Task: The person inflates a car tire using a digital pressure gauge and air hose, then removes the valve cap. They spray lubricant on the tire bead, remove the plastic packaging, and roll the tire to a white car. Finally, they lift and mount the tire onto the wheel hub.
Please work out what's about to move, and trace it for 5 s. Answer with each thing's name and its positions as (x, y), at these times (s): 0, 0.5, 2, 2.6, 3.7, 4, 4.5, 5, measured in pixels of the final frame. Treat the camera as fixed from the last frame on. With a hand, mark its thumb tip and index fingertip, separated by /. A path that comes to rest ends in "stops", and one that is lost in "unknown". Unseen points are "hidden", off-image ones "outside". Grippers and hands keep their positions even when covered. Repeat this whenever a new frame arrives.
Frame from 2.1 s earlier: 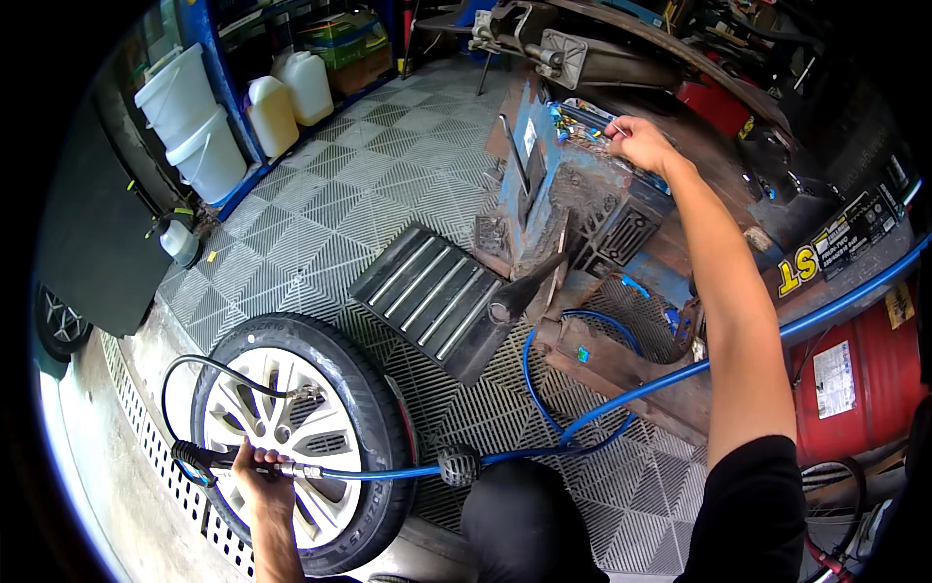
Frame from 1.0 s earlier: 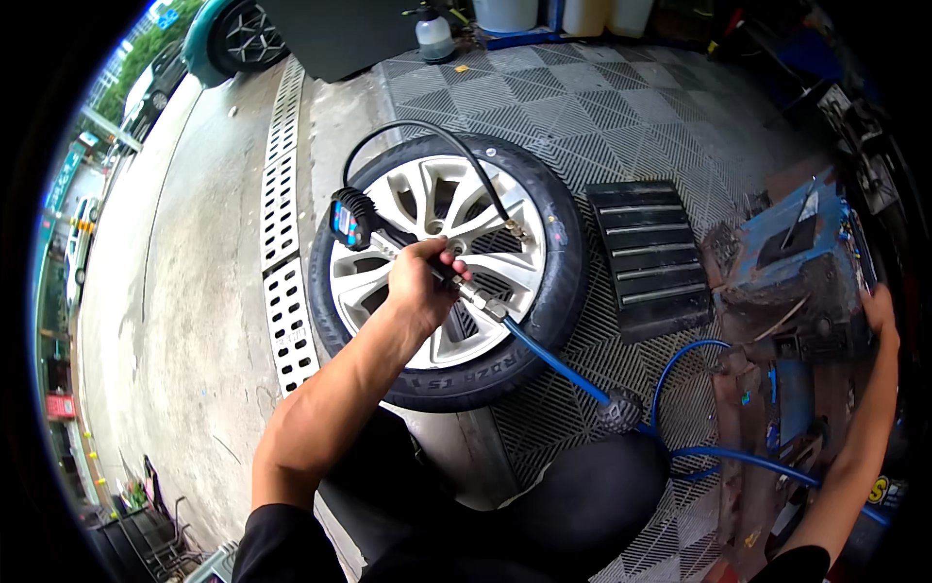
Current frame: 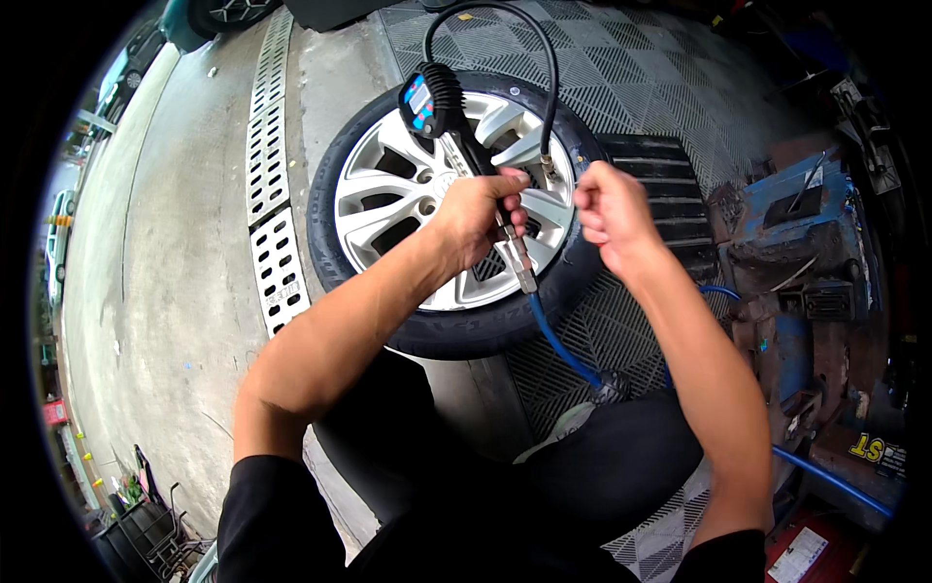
digital tire inflator gauge with air hose: (441, 114) (426, 132) (416, 118) (427, 117) (433, 119) (433, 124) (413, 128) (412, 143)
red-handled valve core tool: (585, 178) (536, 228) hidden hidden hidden hidden hidden hidden
small metal valve core: (581, 160) (509, 210) (510, 193) (510, 191) (514, 193) (501, 190) (610, 170) (626, 206)
left hand: (523, 180)/(520, 183) (507, 210)/(503, 214) (494, 179)/(499, 182) (498, 184)/(506, 187) (507, 187)/(509, 189) (498, 192)/(501, 196) (472, 157)/(463, 184) (468, 172)/(458, 203)
right hand: (584, 183)/(585, 193) (518, 202)/(524, 211) (535, 206)/(523, 197) (523, 203)/(518, 193) (525, 202)/(522, 192) (517, 204)/(515, 197) (617, 181)/(616, 184) (635, 209)/(637, 208)

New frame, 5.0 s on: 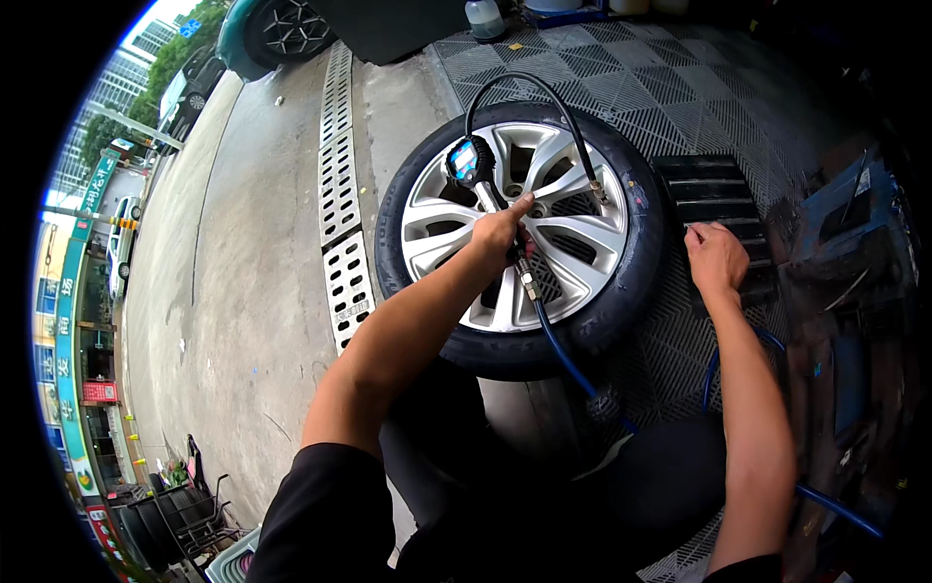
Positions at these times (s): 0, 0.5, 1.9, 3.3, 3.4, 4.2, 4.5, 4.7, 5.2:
digital tire inflator gauge with air hose: (475, 171) (486, 133) (488, 126) (475, 173) stops
small metal valve core: (684, 226) (665, 222) (672, 216) hidden hidden hidden hidden hidden hidden
left hand: (529, 197)/(521, 227) (542, 180)/(514, 217) (565, 177)/(567, 183) (538, 206)/(527, 226) stops
right hand: (693, 229)/(696, 228) (669, 226)/(674, 226) (677, 221)/(680, 219) stops

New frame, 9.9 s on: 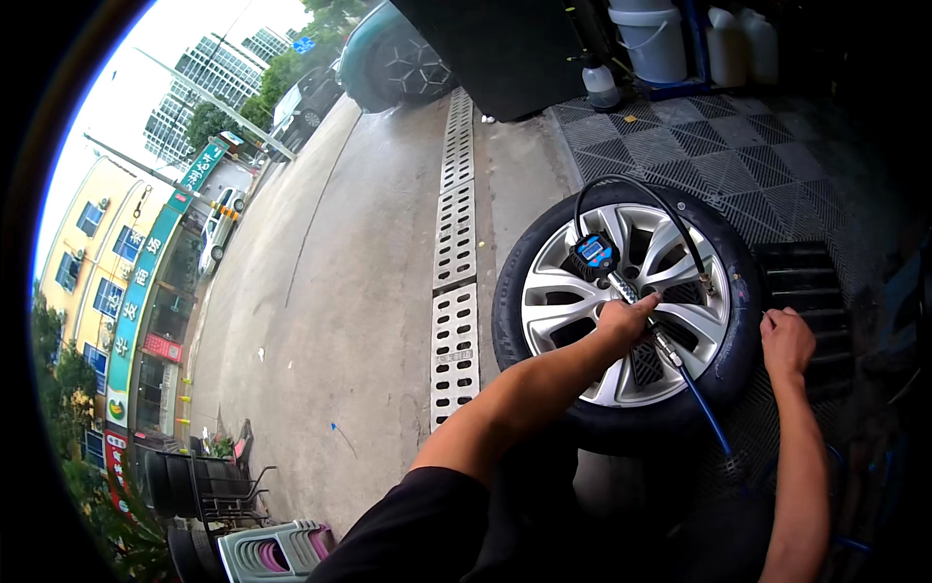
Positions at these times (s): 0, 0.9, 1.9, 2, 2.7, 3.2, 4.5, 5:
digital tire inflator gauge with air hose: (601, 261) (602, 259) (595, 259) (593, 258) (575, 280) (602, 290) stops
small metal valve core: (764, 312) (763, 310) (762, 310) (762, 310) (752, 304) (755, 310) (724, 289) (718, 291)
left hand: (658, 297)/(644, 320) (657, 292)/(640, 316) (651, 293)/(634, 315) (649, 292)/(633, 312) (619, 281)/(607, 327) (728, 305)/(711, 276) (672, 286)/(667, 273) (669, 278)/(667, 277)
right hand: (769, 315)/(773, 316) (767, 314)/(771, 316) (766, 314)/(770, 321) (765, 313)/(770, 320) (758, 308)/(761, 313) (759, 317)/(761, 324) (726, 291)/(732, 294) (722, 292)/(731, 290)

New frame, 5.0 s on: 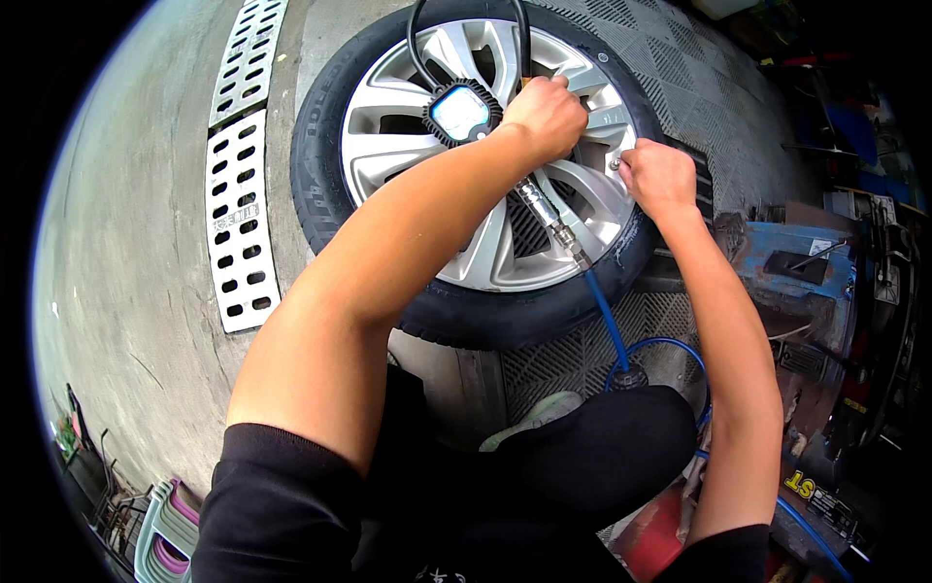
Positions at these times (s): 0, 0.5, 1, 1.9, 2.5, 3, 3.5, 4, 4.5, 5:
left hand: (564, 128)/(557, 125) (568, 126)/(562, 123) (580, 135)/(574, 126) (619, 156)/(612, 147) (607, 169)/(597, 162) stops
right hand: (624, 165)/(635, 167) (628, 164)/(634, 165) (620, 150)/(618, 151) (621, 106)/(613, 89) (612, 125)/(631, 130) (617, 148)/(629, 144) (620, 140)/(638, 142) (624, 152)/(641, 150) (624, 141)/(633, 143) (625, 147)/(628, 138)

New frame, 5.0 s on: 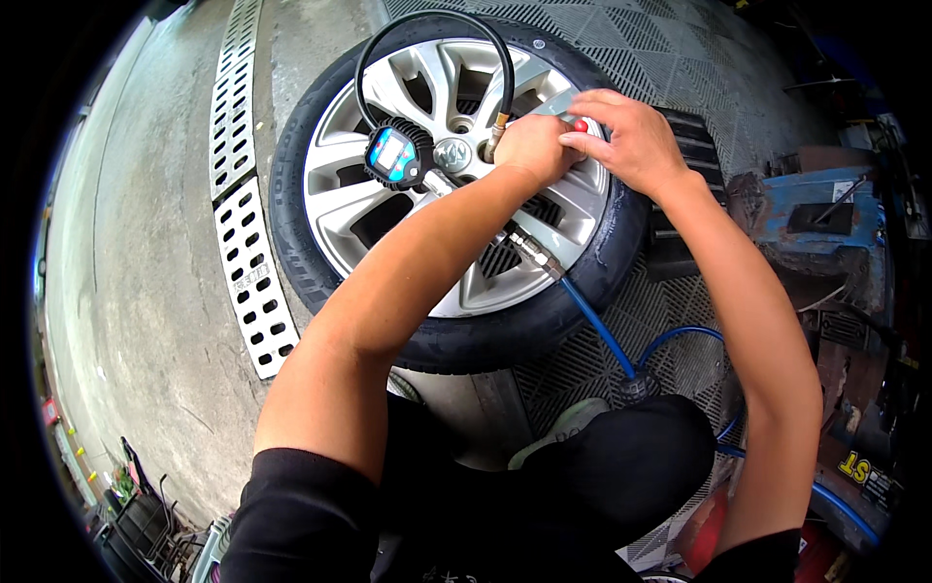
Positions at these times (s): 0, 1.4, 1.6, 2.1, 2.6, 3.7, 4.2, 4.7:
digital tire inflator gauge with air hose: (403, 159) (403, 159) (403, 159) (403, 159) (403, 159) (391, 160) (394, 145) (456, 302)
left hand: (578, 155)/(565, 147) (583, 154)/(559, 150) (581, 153)/(560, 146) (571, 152)/(557, 150) (545, 141)/(540, 126) (378, 69)/(350, 64) (496, 144)/(473, 113) (571, 101)/(523, 102)
right hand: (577, 134)/(581, 122) (580, 133)/(579, 119) (575, 135)/(570, 117) (565, 125)/(572, 119) (556, 118)/(561, 117) unknown

